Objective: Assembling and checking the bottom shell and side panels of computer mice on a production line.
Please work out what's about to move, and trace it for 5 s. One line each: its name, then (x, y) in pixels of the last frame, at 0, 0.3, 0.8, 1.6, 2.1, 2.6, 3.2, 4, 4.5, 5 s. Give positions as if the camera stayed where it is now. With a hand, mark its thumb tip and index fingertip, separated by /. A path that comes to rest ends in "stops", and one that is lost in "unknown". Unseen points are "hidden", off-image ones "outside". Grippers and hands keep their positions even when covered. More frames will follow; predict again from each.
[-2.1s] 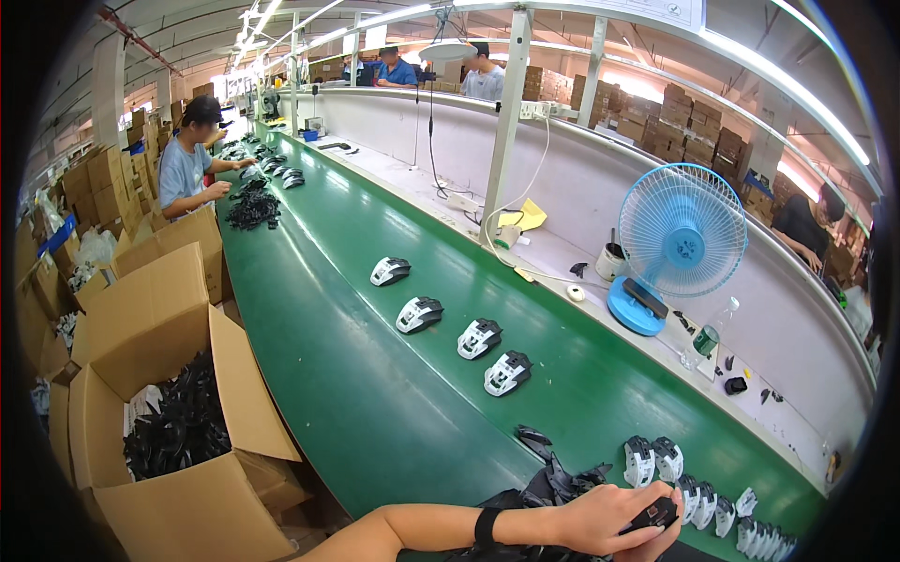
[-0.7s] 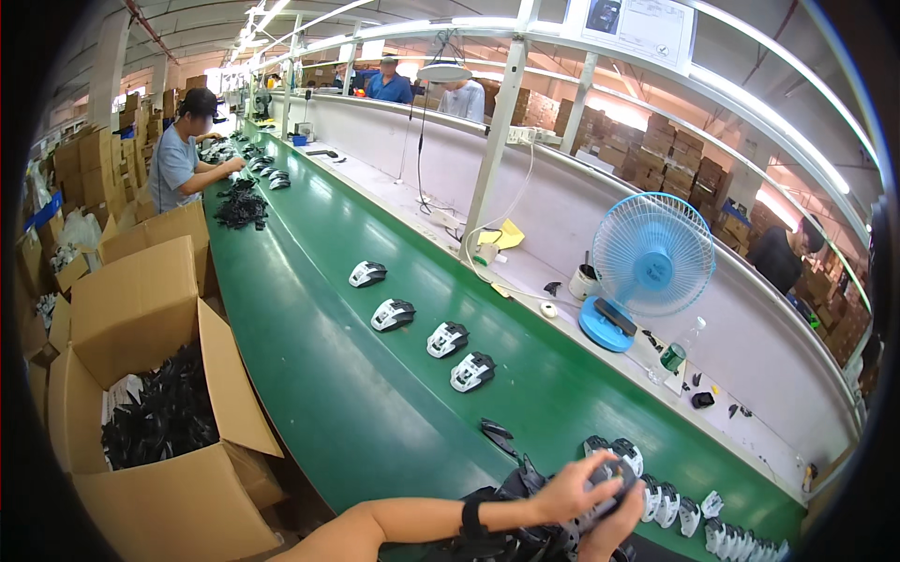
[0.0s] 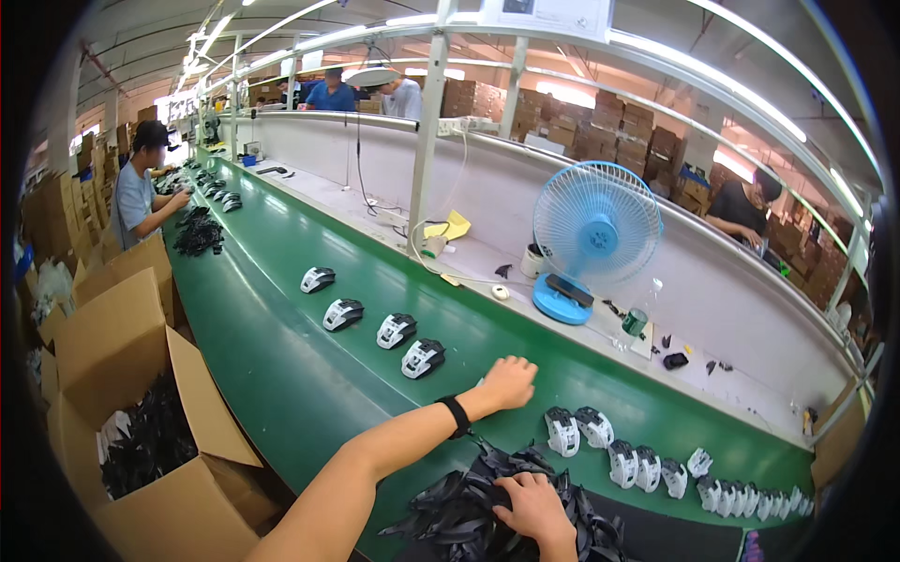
black and white mouse shell: (492, 382) (468, 380) stops
black and white mouse shell: (561, 431) (565, 422) (567, 427) (429, 402) (461, 428) (564, 462) (589, 470) (580, 446) (600, 449) (602, 458)
black plastic side panel: hidden hidden hidden (554, 491) (570, 478) (584, 466) (593, 485) (576, 452) (590, 452) (599, 451)
curved black plastic panel: (453, 409) (453, 409) (453, 409) (448, 423) (434, 470) stops
left hand: (528, 390)/(528, 373) (561, 418)/(542, 391) (570, 429)/(557, 389) (433, 406)/(442, 401) (484, 438)/(489, 421) (575, 439)/(577, 436) (597, 468)/(591, 461) (559, 410)/(566, 417) (588, 446)/(581, 437) (599, 441)/(588, 466)
right hand: (496, 509)/(500, 481) (495, 503)/(498, 479) (521, 505)/(529, 478) (552, 499)/(567, 495) (570, 464)/(581, 459) (599, 453)/(596, 447) (600, 464)/(580, 471) (596, 454)/(579, 445) (596, 468)/(599, 443) (591, 474)/(591, 453)

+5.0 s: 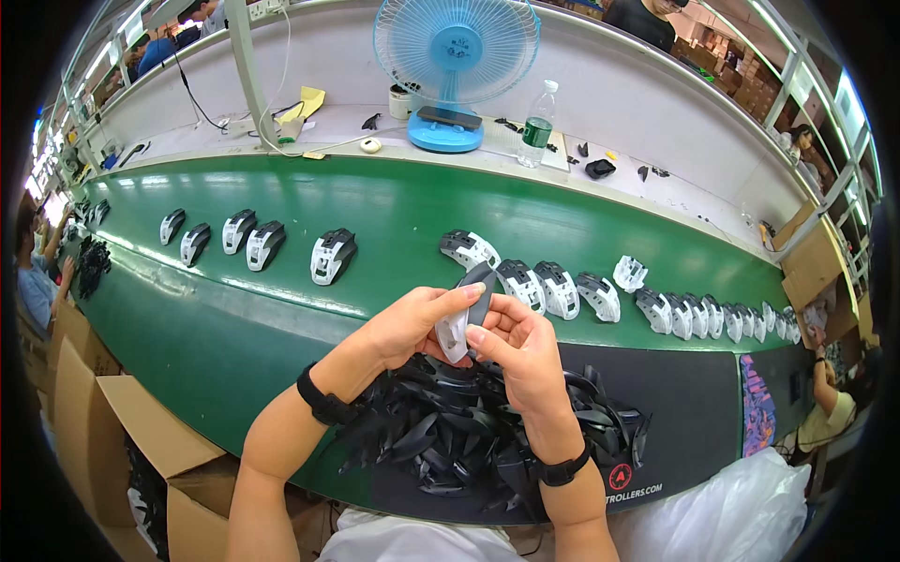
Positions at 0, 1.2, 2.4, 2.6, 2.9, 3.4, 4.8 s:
black and white mouse shell: (464, 312) (375, 250) (353, 265) stops
black and white mouse shell: (470, 250) (470, 250) (428, 227) (428, 221) (426, 219) (458, 231) (551, 306)
black plastic side panel: hidden hidden hidden hidden (537, 397) (584, 353) (552, 328)
left hand: (473, 285)/(483, 317) (395, 256)/(352, 232) (486, 243)/(468, 226) (472, 232)/(453, 212) (457, 223)/(444, 197) (472, 249)/(445, 194) (511, 292)/(522, 283)
right hand: (472, 333)/(471, 302) (463, 377)/(462, 344) (408, 402)/(387, 380) (482, 409)/(468, 394) (546, 411)/(554, 407) (576, 336)/(570, 307) (561, 297)/(536, 292)

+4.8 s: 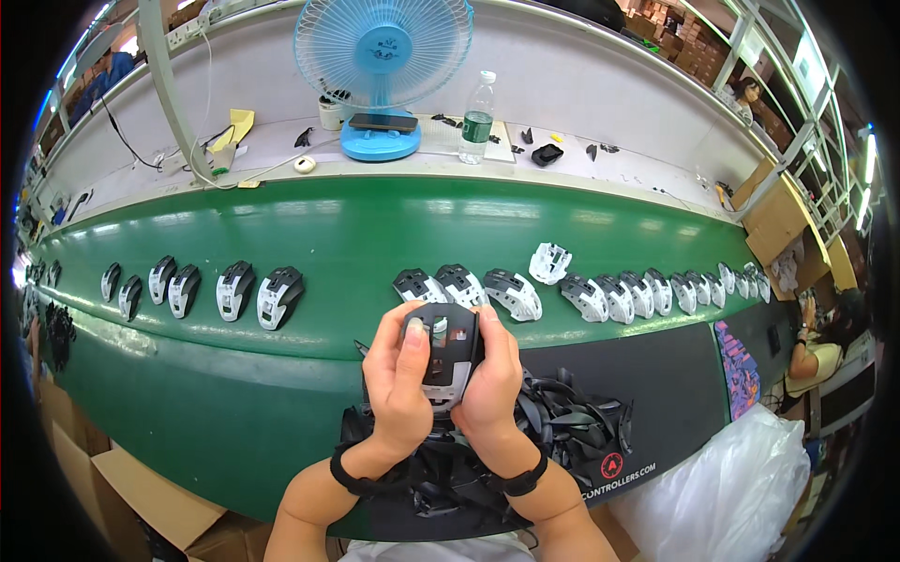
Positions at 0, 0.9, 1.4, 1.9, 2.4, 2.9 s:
black and white mouse shell: (442, 354) (330, 276) (325, 278) (325, 278) (325, 278) hidden
black and white mouse shell: (419, 288) (419, 288) (414, 301) (394, 309) (409, 329) (363, 310)
black plastic side panel: hidden hidden hidden (454, 331) (451, 308) (353, 312)
left hand: (416, 325)/(433, 307) (387, 252)/(358, 242) (434, 287)/(385, 259) (399, 286)/(385, 260) (423, 306)/(395, 272) (336, 312)/(315, 261)
right hand: (485, 311)/(457, 308) (455, 355)/(451, 339) (451, 363)/(442, 347) (468, 337)/(466, 327) (466, 328)/(458, 326) (378, 344)/(388, 338)

